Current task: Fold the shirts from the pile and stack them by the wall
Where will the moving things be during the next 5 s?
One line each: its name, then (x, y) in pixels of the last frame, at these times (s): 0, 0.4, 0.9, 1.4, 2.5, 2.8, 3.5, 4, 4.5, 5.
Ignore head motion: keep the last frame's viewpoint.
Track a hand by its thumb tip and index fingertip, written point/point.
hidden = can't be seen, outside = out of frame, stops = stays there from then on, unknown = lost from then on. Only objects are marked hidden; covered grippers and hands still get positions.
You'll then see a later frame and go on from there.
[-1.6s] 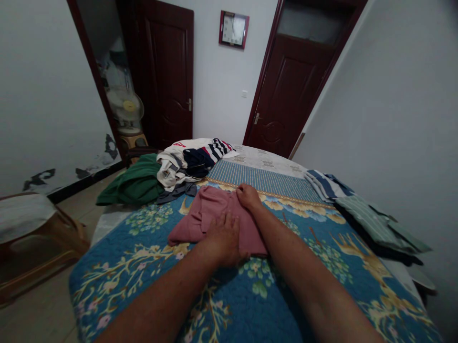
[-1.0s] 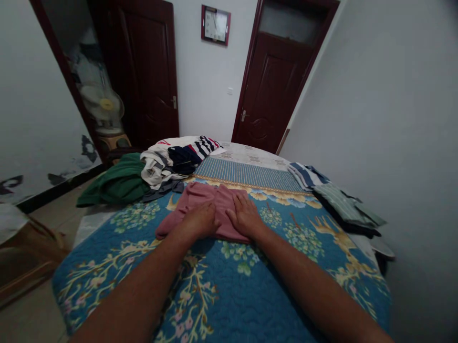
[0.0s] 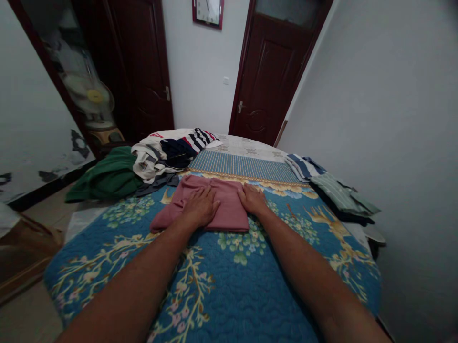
pink shirt: (206, 204) (207, 203) (206, 205) (234, 206) (234, 208) (232, 206) (239, 205) (237, 206) (247, 216) (250, 213)
left hand: (219, 202)/(216, 191) (213, 199)/(217, 193) (210, 203)/(216, 197) (202, 195)/(207, 189) (226, 196)/(226, 199) (226, 207)/(225, 192) (235, 220)/(240, 207) (231, 224)/(233, 199) (219, 201)/(218, 201) (231, 212)/(226, 214)
right hand: (239, 190)/(240, 187) (244, 197)/(244, 191) (234, 199)/(238, 205) (264, 200)/(265, 201) (238, 190)/(238, 192) (242, 208)/(240, 198) (259, 189)/(254, 183) (248, 187)/(247, 190) (275, 216)/(279, 223) (277, 215)/(280, 225)

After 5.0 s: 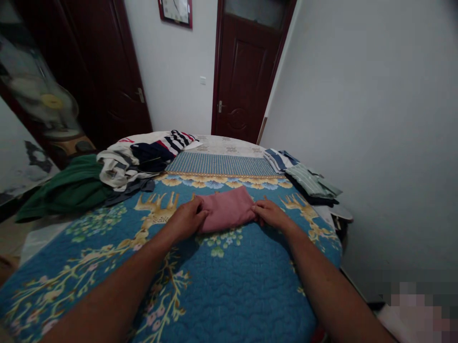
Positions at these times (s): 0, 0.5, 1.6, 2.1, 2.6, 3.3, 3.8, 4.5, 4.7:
left hand: (207, 210)/(202, 213) (203, 214)/(194, 217) (200, 228)/(196, 225) (206, 202)/(211, 194) (206, 205)/(201, 195) (213, 213)/(216, 198) (198, 227)/(207, 201) (202, 200)/(201, 197) (200, 202)/(197, 198)
right hand: (252, 208)/(255, 217) (250, 213)/(254, 218) (254, 220)/(260, 223) (239, 201)/(234, 192) (235, 201)/(240, 191) (230, 210)/(229, 192) (243, 222)/(234, 198) (246, 195)/(243, 191) (251, 197)/(250, 192)

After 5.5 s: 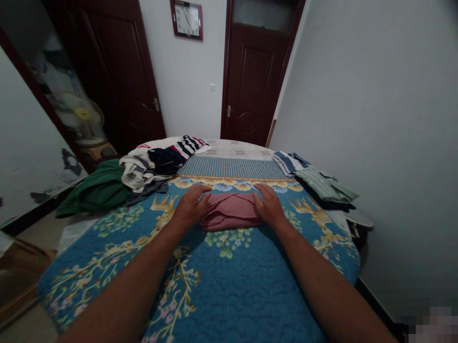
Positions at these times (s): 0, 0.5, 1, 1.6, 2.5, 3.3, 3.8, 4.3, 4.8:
pink shirt: (230, 211) (230, 210) (230, 210) (228, 212) (223, 218) (228, 198) (230, 191) (242, 198) (241, 208)
left hand: (209, 194)/(212, 192) (224, 212)/(220, 197) (220, 214)/(216, 199) (211, 207)/(212, 200) (228, 191)/(224, 199) (224, 189)/(223, 183) (224, 186)/(223, 178) (220, 188)/(221, 180) (227, 195)/(227, 192)
right hand: (254, 194)/(252, 186) (238, 207)/(241, 194) (242, 210)/(246, 196) (244, 212)/(246, 198) (243, 214)/(239, 197) (258, 194)/(251, 193) (245, 204)/(243, 194) (266, 195)/(264, 190) (262, 197)/(261, 194)

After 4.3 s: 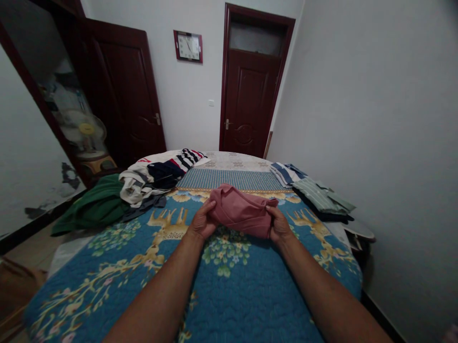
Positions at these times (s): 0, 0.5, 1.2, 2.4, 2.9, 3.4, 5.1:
pink shirt: (240, 212) (240, 221) (236, 221) (309, 167) (320, 187) (320, 189) (319, 192)
left hand: (218, 202)/(219, 193) (225, 209)/(225, 206) (218, 204)/(219, 202) (228, 209)/(224, 209) (228, 209)/(223, 209) (229, 208)/(224, 210) (225, 212)/(225, 211)
right hand: (264, 208)/(262, 203) (260, 210)/(259, 207) (257, 206)/(257, 206) (326, 158)/(326, 159) (336, 188)/(335, 189) (339, 197)/(343, 196) unknown

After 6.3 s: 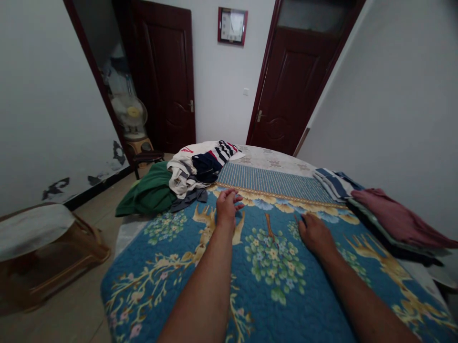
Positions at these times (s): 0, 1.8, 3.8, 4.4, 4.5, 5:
navy shirt with red and white stripes: (213, 158) (215, 158) (272, 217) (264, 214) stops
left hand: (236, 192)/(234, 191) (204, 174)/(200, 173) unknown
right hand: (300, 222)/(300, 216) (297, 221)/(294, 215) (321, 213)/(309, 205) (305, 221)/(302, 213) (303, 224)/(302, 217) (307, 233)/(308, 228)

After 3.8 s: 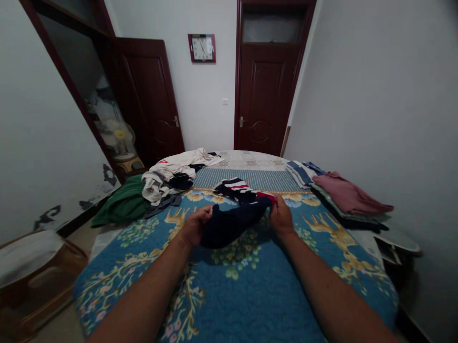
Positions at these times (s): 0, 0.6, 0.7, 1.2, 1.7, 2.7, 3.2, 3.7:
right hand: (272, 200)/(265, 196) (267, 210)/(267, 204) (265, 213)/(267, 208) (267, 221)/(270, 216) (281, 202)/(275, 197) (271, 201)/(269, 206) (253, 208)/(249, 210) unknown

